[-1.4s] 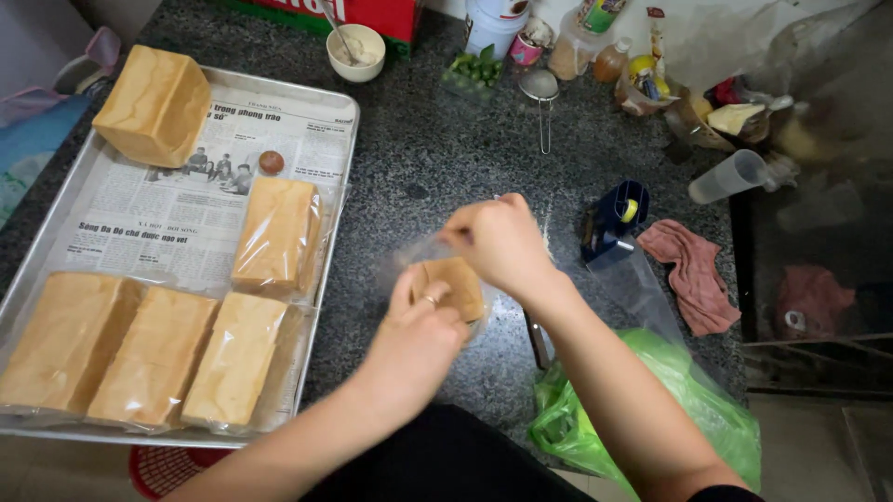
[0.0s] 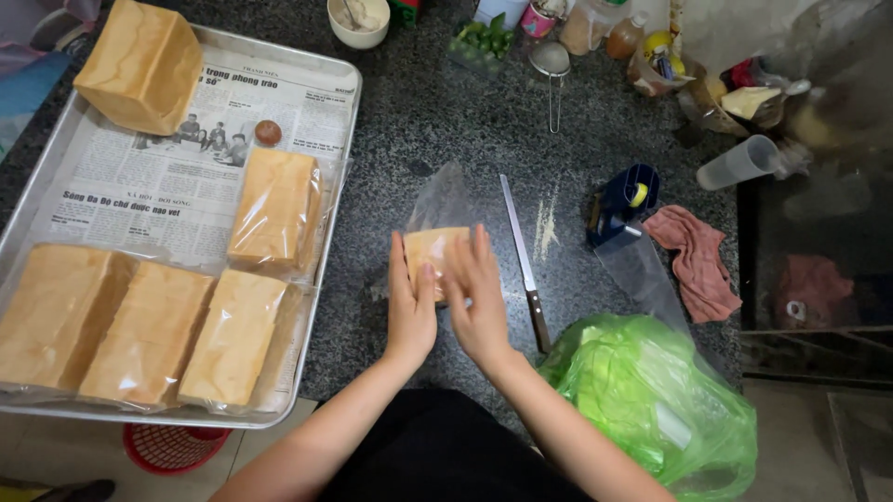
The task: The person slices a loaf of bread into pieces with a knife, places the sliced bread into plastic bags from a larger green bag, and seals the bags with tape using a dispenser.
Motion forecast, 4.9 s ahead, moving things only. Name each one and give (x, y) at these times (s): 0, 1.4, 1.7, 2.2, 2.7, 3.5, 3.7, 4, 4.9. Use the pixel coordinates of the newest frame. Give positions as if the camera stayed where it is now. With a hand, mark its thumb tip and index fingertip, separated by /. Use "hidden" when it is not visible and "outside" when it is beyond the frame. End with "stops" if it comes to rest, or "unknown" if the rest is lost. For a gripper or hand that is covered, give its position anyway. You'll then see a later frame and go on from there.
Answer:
left hand: (424, 267)/(393, 238) (450, 323)/(469, 282) (448, 318)/(462, 282) (448, 318)/(465, 283) (446, 316)/(466, 285) (445, 317)/(467, 281) (444, 317)/(466, 280) (444, 318)/(469, 281) (436, 309)/(469, 271)
right hand: (453, 275)/(468, 233) (445, 246)/(413, 205) (449, 234)/(457, 236) (446, 233)/(424, 192) (437, 238)/(412, 225) (422, 225)/(426, 217) (448, 211)/(448, 209) (468, 197)/(464, 149) (437, 232)/(425, 225)

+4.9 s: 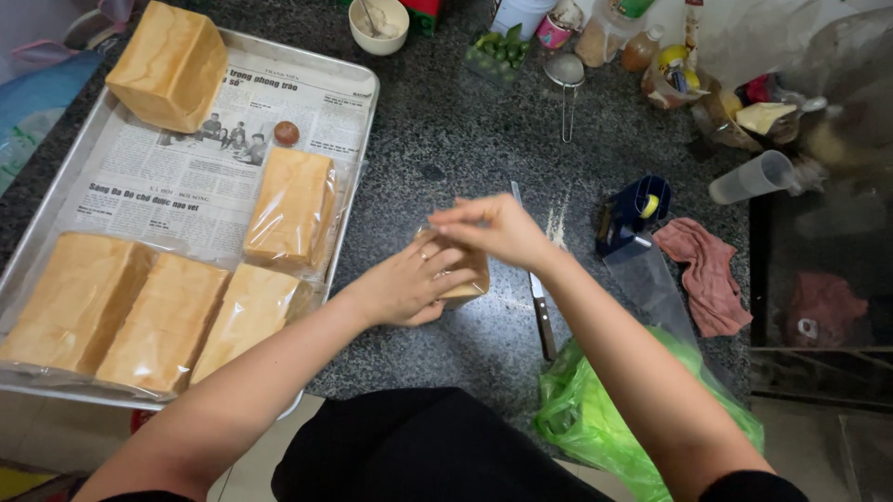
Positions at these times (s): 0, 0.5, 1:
left hand: (442, 307)/(476, 269) (447, 308)/(470, 304) (460, 303)/(479, 264)
right hand: (446, 230)/(435, 223) (485, 284)/(468, 255) (590, 256)/(605, 238)

